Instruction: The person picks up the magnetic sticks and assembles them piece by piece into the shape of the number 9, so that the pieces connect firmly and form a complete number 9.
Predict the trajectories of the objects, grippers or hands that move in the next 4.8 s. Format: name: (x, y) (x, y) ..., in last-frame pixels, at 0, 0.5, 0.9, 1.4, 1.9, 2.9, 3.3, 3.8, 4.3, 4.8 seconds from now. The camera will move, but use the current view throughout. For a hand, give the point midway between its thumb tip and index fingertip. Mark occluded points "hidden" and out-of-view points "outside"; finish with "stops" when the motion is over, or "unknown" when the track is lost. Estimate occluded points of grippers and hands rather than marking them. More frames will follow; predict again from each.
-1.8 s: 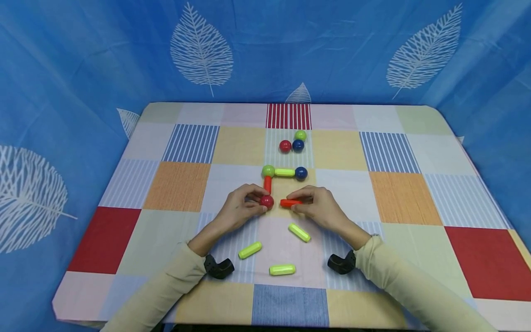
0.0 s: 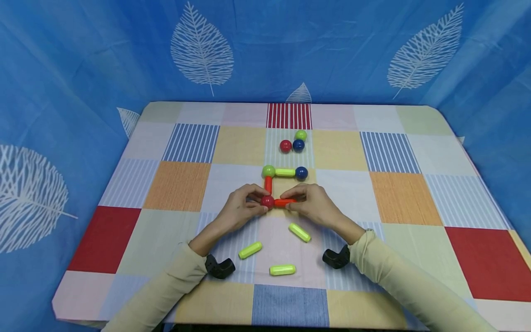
lime green magnetic stick: (300, 232) (300, 232) (300, 232) (300, 232) (300, 233) (299, 233) (300, 231) (318, 209) (323, 193) (313, 188)
right hand: (286, 203) (296, 201) (309, 210) (309, 225) (304, 227) (296, 232) (297, 231) (317, 207) (322, 188) (313, 184)

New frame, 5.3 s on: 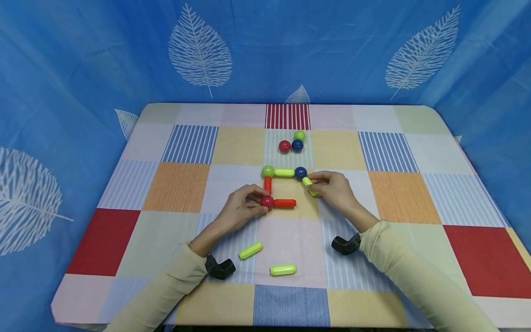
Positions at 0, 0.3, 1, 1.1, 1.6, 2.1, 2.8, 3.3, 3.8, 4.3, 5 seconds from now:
right hand: (310, 182) (309, 183) (307, 185) (307, 185) (304, 186) (306, 184) (315, 174) (314, 175) (315, 165) (314, 139) (304, 134)

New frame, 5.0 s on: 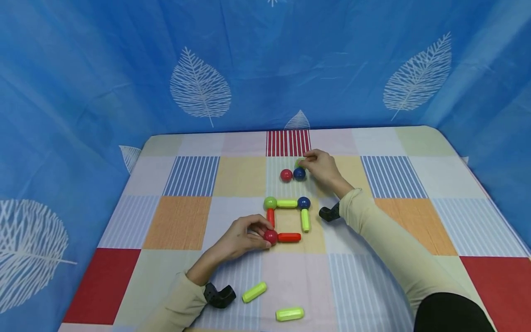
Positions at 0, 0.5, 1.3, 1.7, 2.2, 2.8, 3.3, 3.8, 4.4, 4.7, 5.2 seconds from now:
lime green magnetic ball: (300, 164) (303, 163) (330, 174) (340, 188) (344, 203) (336, 226) (325, 238) (315, 239) (309, 238) stops
right hand: (304, 158) (304, 160) (333, 170) (343, 182) (346, 199) (337, 222) (326, 235) (315, 238) (309, 238) stops

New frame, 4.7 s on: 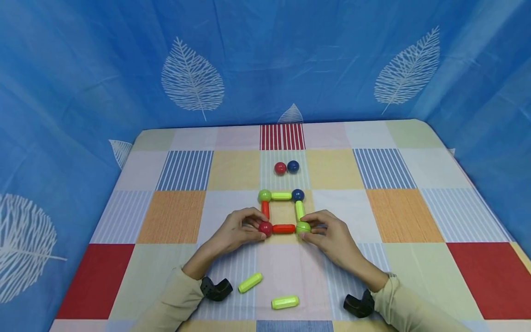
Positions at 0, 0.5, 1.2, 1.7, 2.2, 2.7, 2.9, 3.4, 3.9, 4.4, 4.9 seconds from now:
lime green magnetic stick: (285, 302) (285, 302) (285, 302) (285, 302) (285, 302) (285, 302) (285, 302) (285, 302) (285, 302) (285, 301) (291, 279)
right hand: (303, 229) (301, 229) (301, 229) (301, 229) (302, 229) (297, 241) (282, 266) (272, 307) (274, 310) (276, 307) (284, 283)

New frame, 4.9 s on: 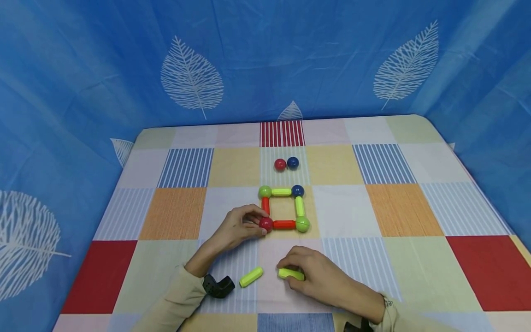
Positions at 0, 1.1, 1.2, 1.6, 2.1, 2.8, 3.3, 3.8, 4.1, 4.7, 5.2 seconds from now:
lime green magnetic stick: (291, 274) (305, 247) (307, 246) (307, 245) stops
right hand: (283, 278) (305, 240) (307, 239) (309, 237) (310, 235) (308, 236) (307, 237) (308, 236) (315, 220) (301, 185) (297, 189)

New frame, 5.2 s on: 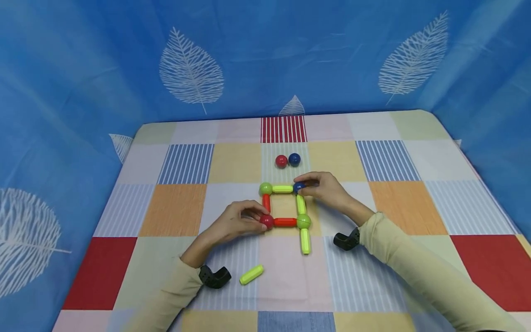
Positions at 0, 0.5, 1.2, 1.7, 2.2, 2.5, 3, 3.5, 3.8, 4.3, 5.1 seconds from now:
red magnetic ball: (281, 161) (281, 161) (283, 161) (266, 160) (234, 176) (228, 192) (242, 223) (267, 246) (282, 254) (303, 265) (308, 261)
left hand: (268, 219) (275, 162) (288, 159) (267, 160) (234, 176) (229, 193) (243, 226) (269, 248) (284, 257) (307, 269) (312, 265)

